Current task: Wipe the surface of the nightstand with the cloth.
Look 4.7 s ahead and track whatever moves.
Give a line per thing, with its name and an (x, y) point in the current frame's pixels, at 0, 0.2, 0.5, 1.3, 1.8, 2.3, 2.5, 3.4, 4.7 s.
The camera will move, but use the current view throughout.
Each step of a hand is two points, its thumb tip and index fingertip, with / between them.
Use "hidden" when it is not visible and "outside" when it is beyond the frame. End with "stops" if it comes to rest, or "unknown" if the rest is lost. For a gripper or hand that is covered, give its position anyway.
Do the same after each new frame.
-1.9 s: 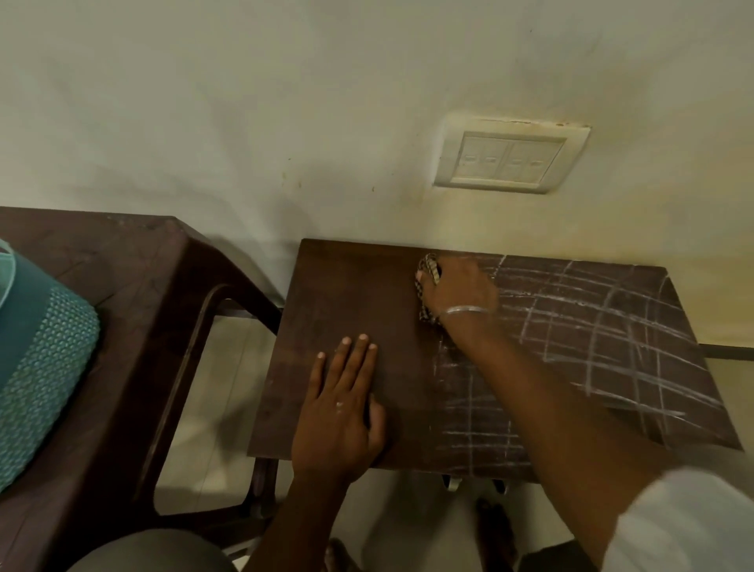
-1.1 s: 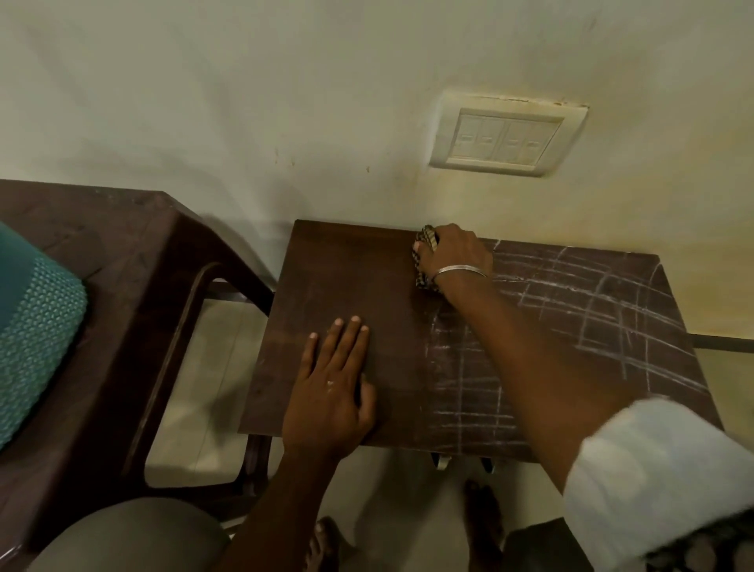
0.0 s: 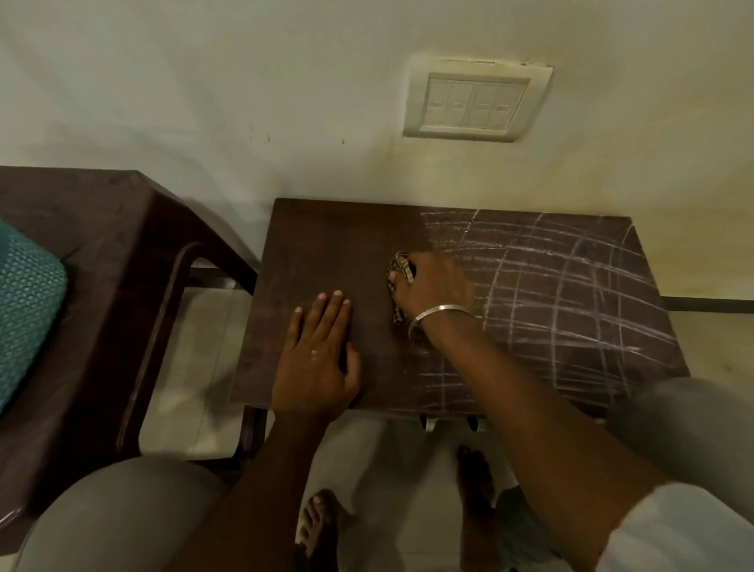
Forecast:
black and beige checkered cloth: (402, 283) (400, 257) (402, 288) (404, 300) (406, 326) (406, 333) (407, 310) (415, 356) (440, 338)
left hand: (351, 345)/(346, 303) (351, 343)/(344, 303) (351, 344)/(346, 302) (351, 343)/(346, 302) (373, 357)/(367, 314) (369, 354)/(370, 311) (368, 354)/(370, 312) (380, 351)/(371, 310) (417, 359)/(416, 312)
right hand: (394, 272)/(405, 275) (390, 249)/(401, 243) (396, 275)/(408, 278) (399, 286)/(411, 283) (399, 311)/(409, 308) (401, 320)/(409, 320) (397, 299)/(405, 301) (408, 342)/(417, 329) (438, 322)/(442, 313)

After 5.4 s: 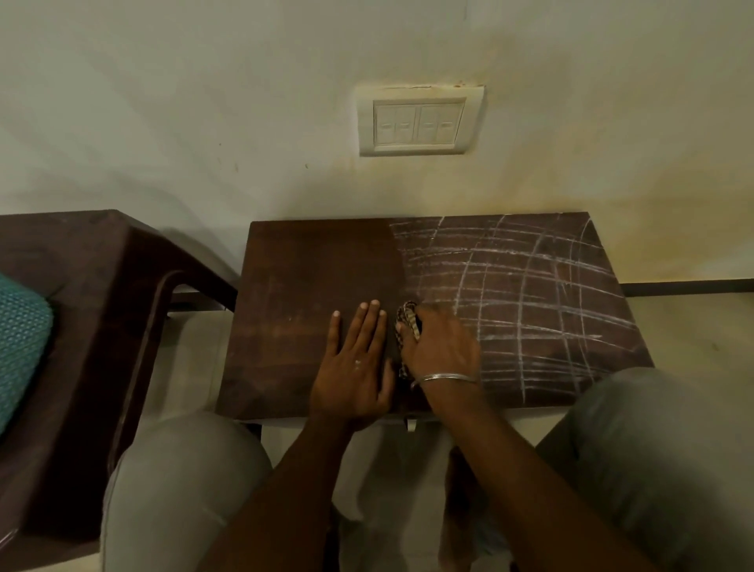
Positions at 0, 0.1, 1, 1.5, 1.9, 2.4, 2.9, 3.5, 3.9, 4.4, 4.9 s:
black and beige checkered cloth: (408, 328) (406, 320) (412, 302) (408, 284) (405, 266) (401, 247) (391, 240) (409, 220) (412, 222) (412, 223) (420, 226)
right hand: (402, 319)/(414, 308) (400, 308)/(410, 299) (395, 296)/(414, 278) (395, 280)/(410, 262) (396, 265)/(410, 253) (395, 246)/(410, 231) (389, 243)/(396, 228) (404, 226)/(420, 214) (408, 222)/(424, 212) stops

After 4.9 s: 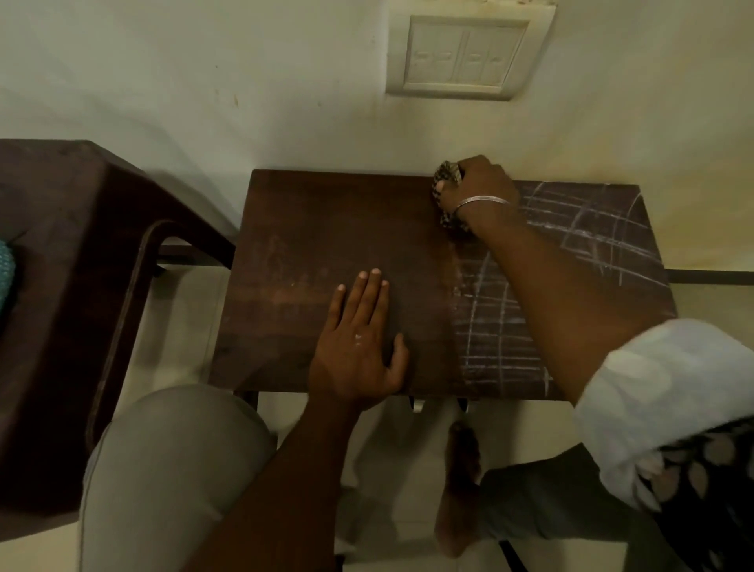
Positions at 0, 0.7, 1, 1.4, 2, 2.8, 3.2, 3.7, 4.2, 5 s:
black and beige checkered cloth: (447, 189) (453, 239) (456, 215) (458, 228) (460, 266) (462, 255) (462, 250) (461, 270) (462, 296) (463, 341)
left hand: (401, 334)/(381, 282) (401, 333)/(381, 282) (400, 333)/(382, 282) (401, 333)/(382, 283) (401, 334)/(382, 284) (401, 334)/(382, 284) (401, 334)/(383, 284) (411, 335)/(393, 292) (424, 342)/(411, 294) (419, 340)/(411, 296)
right hand: (439, 182)/(457, 175) (448, 225)/(459, 223) (448, 204)/(466, 196) (455, 221)/(463, 211) (456, 264)/(463, 253) (463, 259)/(466, 247) (468, 255)/(465, 240) (462, 277)/(461, 259) (453, 295)/(460, 282) (447, 333)/(461, 320)

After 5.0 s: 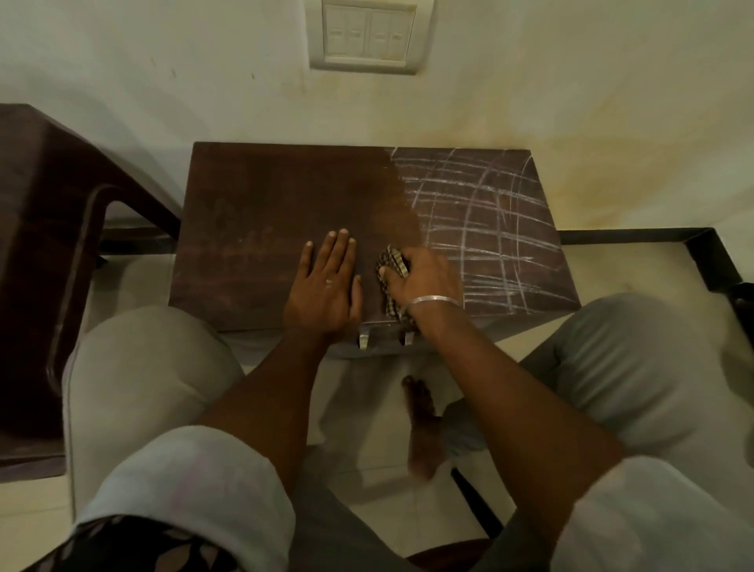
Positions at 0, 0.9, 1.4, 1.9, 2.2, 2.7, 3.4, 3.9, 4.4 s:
black and beige checkered cloth: (394, 276) (419, 281) (426, 272) (425, 262) (421, 249) (413, 217) (413, 212) (405, 192) (382, 154)
left hand: (356, 277)/(348, 243) (384, 280)/(374, 245) (395, 286)/(380, 243) (396, 285)/(382, 242) (397, 285)/(381, 241) (397, 282)/(377, 235) stops
right hand: (378, 268)/(391, 260) (408, 273)/(419, 267) (418, 263)/(427, 257) (420, 248)/(429, 243) (416, 235)/(426, 232) (406, 204)/(419, 202) (407, 200)/(419, 197) (397, 177)/(413, 176) (375, 147)/(388, 143)

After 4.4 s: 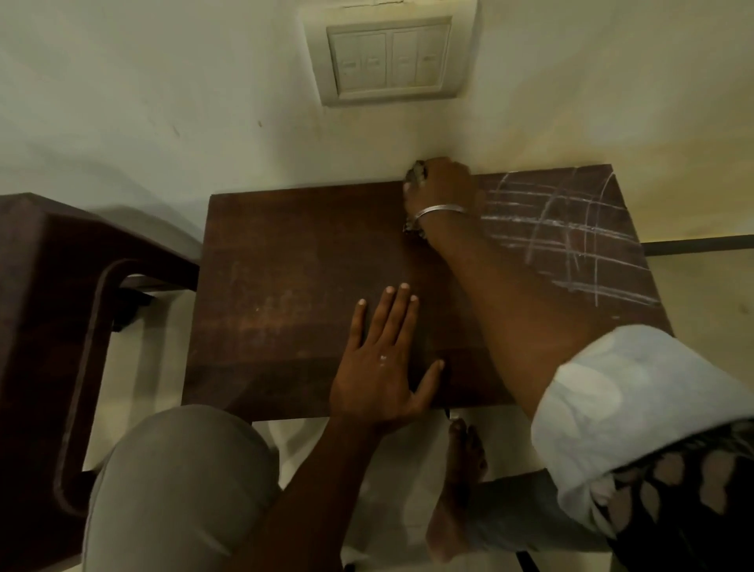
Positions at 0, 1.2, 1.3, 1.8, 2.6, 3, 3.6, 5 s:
black and beige checkered cloth: (416, 191) (473, 224) (471, 215) (477, 218) (490, 274) (493, 297) (497, 298) (535, 384)
left hand: (439, 358)/(412, 296) (434, 354)/(409, 297) (435, 355)/(411, 297) (435, 354)/(410, 297) (438, 357)/(413, 300) (467, 370)/(444, 305) (461, 363)/(445, 305) (492, 377)/(473, 315)
right hand: (407, 185)/(423, 176) (463, 216)/(478, 211) (460, 205)/(478, 198) (469, 217)/(479, 202) (486, 270)/(493, 256) (483, 293)/(491, 284) (483, 293)/(493, 280) (525, 373)/(536, 355)

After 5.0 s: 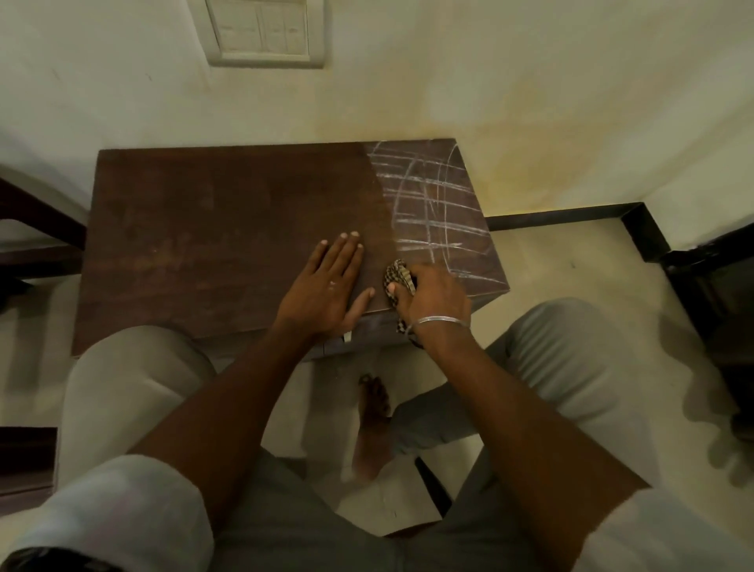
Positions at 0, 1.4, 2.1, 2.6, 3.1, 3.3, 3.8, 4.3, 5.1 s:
black and beige checkered cloth: (399, 290) (415, 284) (399, 234) (393, 212) (387, 196) (394, 213) (389, 195) (381, 173) (377, 169)
left hand: (368, 289)/(353, 245) (356, 275)/(357, 239) stops
right hand: (391, 280)/(400, 270) (410, 275)/(421, 264) (389, 221)/(398, 216) (382, 201)/(392, 195) (375, 187)/(388, 181) (384, 205)/(395, 195) (378, 184)/(390, 182) (369, 162)/(382, 161) (366, 156)/(378, 157)

